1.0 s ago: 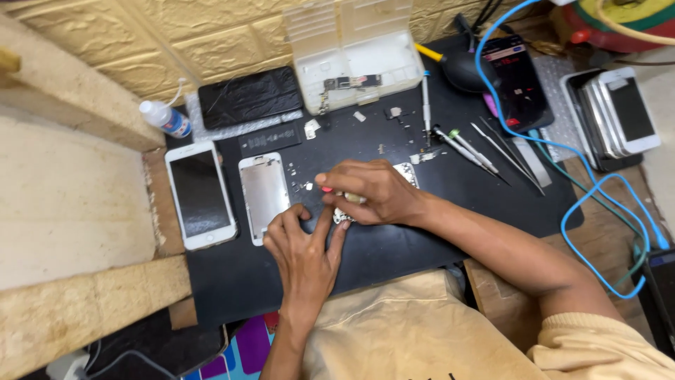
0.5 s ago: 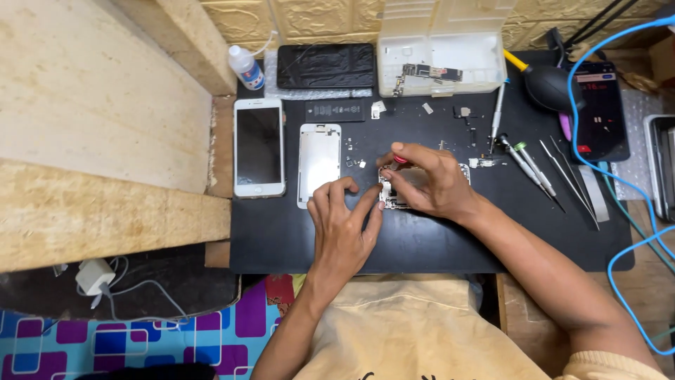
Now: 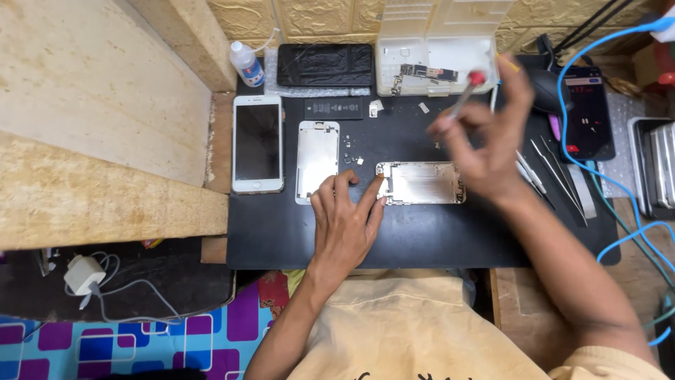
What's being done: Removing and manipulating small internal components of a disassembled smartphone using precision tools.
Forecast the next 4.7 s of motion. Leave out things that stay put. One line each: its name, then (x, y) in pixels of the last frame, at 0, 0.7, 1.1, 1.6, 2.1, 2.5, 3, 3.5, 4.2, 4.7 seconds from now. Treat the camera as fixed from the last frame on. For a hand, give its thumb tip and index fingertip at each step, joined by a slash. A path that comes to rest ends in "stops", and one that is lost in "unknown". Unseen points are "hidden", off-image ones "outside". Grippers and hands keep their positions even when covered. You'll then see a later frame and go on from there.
red-capped precision screwdriver: (460, 102) (574, 173) (567, 175) stops
phone logic board: (425, 73) (425, 73) (425, 73) (425, 73) (425, 73) (425, 73) (425, 73) (425, 73) (423, 129) (413, 165)
left hand: (379, 199)/(380, 178) (396, 213)/(382, 178) (393, 208)/(396, 190) (394, 208)/(395, 206) (394, 202)/(391, 204) (391, 202)/(388, 204) (391, 204)/(388, 205) (390, 205)/(391, 204) (400, 210)/(378, 184) (395, 211)/(377, 188)
right hand: (441, 121)/(501, 63) (580, 181)/(570, 164) (479, 212)/(485, 183) (421, 207)/(416, 203) (418, 205)/(416, 205) (420, 204)/(422, 203) (484, 150)/(486, 148) (472, 107)/(477, 94) (439, 143)/(436, 135) (427, 171)/(422, 170)

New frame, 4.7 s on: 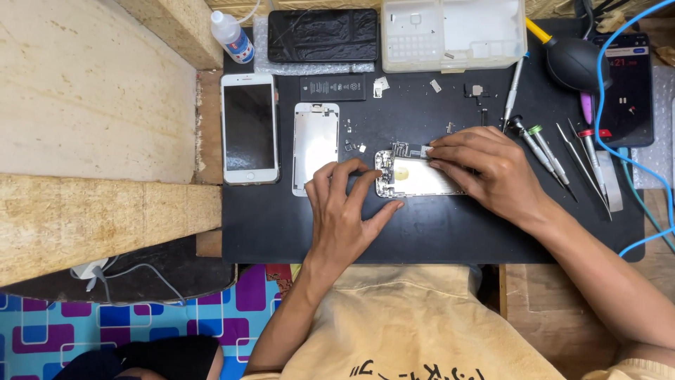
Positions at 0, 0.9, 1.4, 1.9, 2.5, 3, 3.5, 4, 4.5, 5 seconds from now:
phone logic board: (421, 152) (432, 165) (421, 150) (416, 160) stops
left hand: (398, 203)/(380, 179) (419, 214)/(385, 185) (417, 218)/(392, 188) (412, 215)/(393, 184) (405, 208)/(386, 184) (403, 206)/(391, 193) (402, 207)/(394, 186) (400, 203)/(387, 189) stops
right hand: (436, 161)/(430, 159) (451, 179)/(442, 169) (435, 159)/(433, 159) (432, 168)/(429, 168) (433, 168)/(432, 168) (433, 167)/(431, 165) (434, 169)/(430, 169) (437, 167)/(431, 166) (436, 169)/(428, 169) (431, 167)/(424, 161)

